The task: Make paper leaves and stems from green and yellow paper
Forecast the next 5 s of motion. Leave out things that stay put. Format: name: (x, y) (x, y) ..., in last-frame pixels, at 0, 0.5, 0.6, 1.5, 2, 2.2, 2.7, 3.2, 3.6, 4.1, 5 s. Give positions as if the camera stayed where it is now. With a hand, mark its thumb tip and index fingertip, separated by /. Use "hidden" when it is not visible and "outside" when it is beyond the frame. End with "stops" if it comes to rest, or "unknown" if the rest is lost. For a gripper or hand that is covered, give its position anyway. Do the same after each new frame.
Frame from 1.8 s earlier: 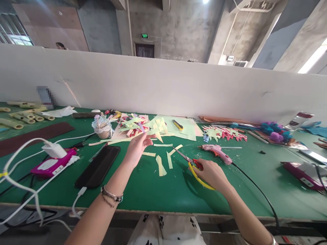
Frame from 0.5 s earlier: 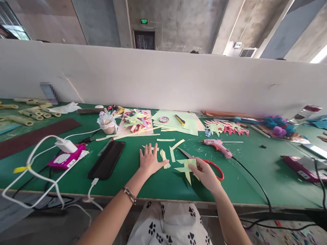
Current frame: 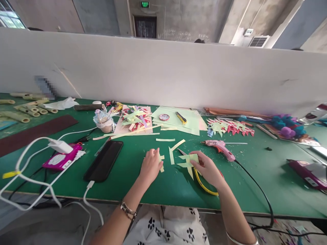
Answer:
spiky green paper leaf cutout: (189, 163) (189, 159) (190, 160) (191, 162) (192, 162) (194, 161) (193, 163) (183, 166) (166, 167) (143, 159) (144, 160)
short yellow paper strip: (178, 145) (178, 145) (178, 145) (178, 145) (178, 145) (178, 145) (178, 145) (178, 145) (178, 145) (174, 148) (172, 148)
short yellow paper strip: (160, 158) (154, 160) stops
left hand: (160, 161)/(160, 150) (148, 160)/(150, 151) (134, 160)/(136, 152) (94, 167)/(89, 159) (99, 171)/(89, 159) (98, 171)/(90, 159) (98, 172)/(90, 158) (112, 162)/(110, 151) (166, 172)/(169, 172) (142, 162)/(140, 170) (105, 174)/(101, 167)
right hand: (190, 160)/(189, 156) (190, 157)/(189, 153) (191, 157)/(189, 154) (192, 160)/(190, 156) (193, 160)/(192, 156) (196, 161)/(194, 155) (195, 162)/(192, 157) (186, 165)/(184, 159) (168, 163)/(163, 158) (178, 145)/(170, 140) (178, 147)/(174, 148)

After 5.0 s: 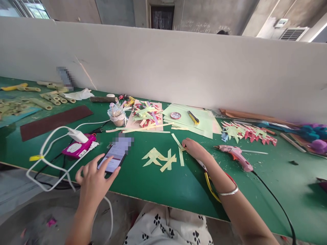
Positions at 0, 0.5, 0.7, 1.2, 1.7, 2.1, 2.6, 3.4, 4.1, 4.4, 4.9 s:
spiky green paper leaf cutout: (153, 157) (153, 157) (153, 157) (153, 157) (153, 157) (153, 157) (156, 156) (162, 162) (166, 163) stops
short yellow paper strip: (182, 148) (182, 146) (181, 146) (181, 145) (181, 145) (181, 139) (171, 132) (169, 131) (169, 133) (171, 132) (168, 133)
short pale green paper strip: (176, 140) (176, 138) (175, 137) (175, 137) (176, 137) (175, 134) (171, 138) stops
left hand: (116, 166)/(113, 159) (104, 151)/(110, 141) (107, 149)/(115, 140) (116, 146)/(115, 138) (122, 149)/(115, 137) (125, 150)/(122, 141) (165, 161)/(157, 146) (168, 163)/(163, 156) (172, 167)/(166, 161) stops
right hand: (189, 147)/(184, 148) (190, 149)/(185, 147) (188, 147)/(184, 148) (188, 147)/(184, 147) (187, 147)/(184, 147) (186, 140)/(184, 143) (174, 136)/(175, 140) (176, 139)/(171, 138) (169, 140)/(169, 136) (174, 134)/(173, 135) (166, 137)/(169, 133)

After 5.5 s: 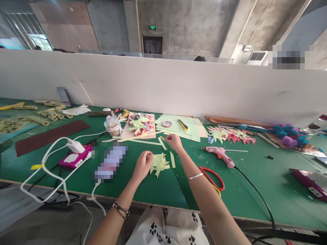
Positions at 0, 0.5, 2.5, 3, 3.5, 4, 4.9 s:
spiky green paper leaf cutout: (157, 163) (163, 164) (148, 142) stops
small bunch of yellow-green paper strips: (163, 163) (163, 163) (163, 163) (163, 163) (160, 163) (162, 165) (162, 149)
short yellow paper strip: (163, 139) (171, 146) (177, 151) (160, 153) (148, 155) (148, 156) (149, 154)
left hand: (151, 155)/(153, 156) (163, 165)/(160, 161) (153, 169)/(154, 171) (159, 159)/(158, 161) (149, 160)/(148, 162) (149, 161)/(149, 164) (152, 154)/(155, 154)
right hand: (163, 139)/(165, 141) (172, 145)/(173, 146) (178, 151)/(180, 152) (167, 156)/(166, 155) (157, 170)/(160, 160) (164, 168)/(162, 158) (160, 151)/(162, 152)

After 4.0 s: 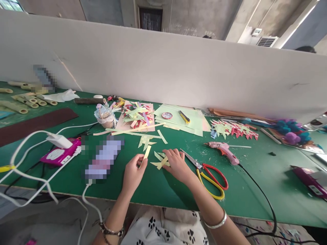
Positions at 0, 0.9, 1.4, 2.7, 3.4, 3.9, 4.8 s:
small bunch of yellow-green paper strips: (162, 162) (163, 147) (154, 151) (151, 151) (152, 152) (152, 151) (161, 145)
short pale green paper strip: (162, 137) (162, 137) (162, 137) (162, 137) (161, 138) (157, 139) (165, 144)
left hand: (148, 158)/(147, 161) (151, 151)/(154, 150) (154, 149)/(158, 155) (157, 153)/(160, 153) (157, 154)/(160, 155) (157, 153)/(159, 155) (163, 148)/(165, 153)
right hand: (164, 164)/(162, 154) (161, 149)/(162, 149) (156, 156)/(153, 158) (163, 137)/(156, 133) (164, 137)/(153, 135) (161, 135)/(160, 133) (172, 138)/(167, 139)

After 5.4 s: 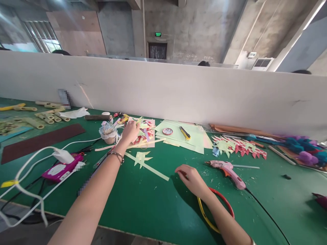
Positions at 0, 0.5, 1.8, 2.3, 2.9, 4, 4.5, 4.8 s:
narrow yellow-green paper offcut: (171, 143) (171, 143) (175, 143) (167, 141) (157, 122) hidden hidden hidden
left hand: (139, 123)/(138, 124) (144, 130)/(142, 123) (175, 145)/(174, 144) (177, 148)/(176, 143) (149, 119)/(149, 119) (156, 134)/(158, 130) (168, 134)/(168, 130) (167, 135)/(166, 131)
right hand: (180, 172)/(175, 175) (181, 174)/(175, 177) (180, 178)/(174, 181) (179, 178)/(174, 182) (179, 179)/(174, 183) (181, 162)/(176, 164) unknown

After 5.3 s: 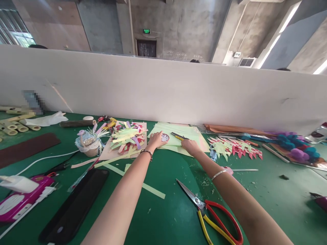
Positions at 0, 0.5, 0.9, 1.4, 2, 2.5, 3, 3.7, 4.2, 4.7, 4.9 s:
red and yellow handled scissors: (201, 206) (201, 206) (201, 206) (201, 206) (201, 206) (201, 206) (201, 206) (201, 206) (201, 206) (202, 205) (210, 215)
long pale green paper strip: (140, 184) (140, 184) (140, 184) (140, 184) (140, 184) (140, 184) (133, 179) (126, 187) stops
large light green paper sheet: (176, 136) (176, 135) (174, 134) (179, 125) (194, 101) (189, 130) (182, 148) (156, 240) (145, 244) outside outside
small roll of tape: (164, 137) (155, 131) (153, 126) (154, 131) (161, 138) (160, 141) stops
left hand: (165, 139)/(163, 135) (158, 135)/(153, 123) (156, 130)/(149, 117) (157, 136)/(151, 122) (161, 139)/(159, 134) (154, 153)/(155, 143) (153, 209)/(151, 184) (105, 226)/(115, 181) outside outside outside
right hand: (182, 149)/(183, 145) (187, 143)/(188, 143) (190, 135)/(189, 137) (196, 118)/(194, 122) (222, 98)/(217, 100) (220, 128)/(217, 129) (227, 152)/(220, 150) outside outside/(206, 230) (224, 236)/(218, 226) outside/(230, 239)

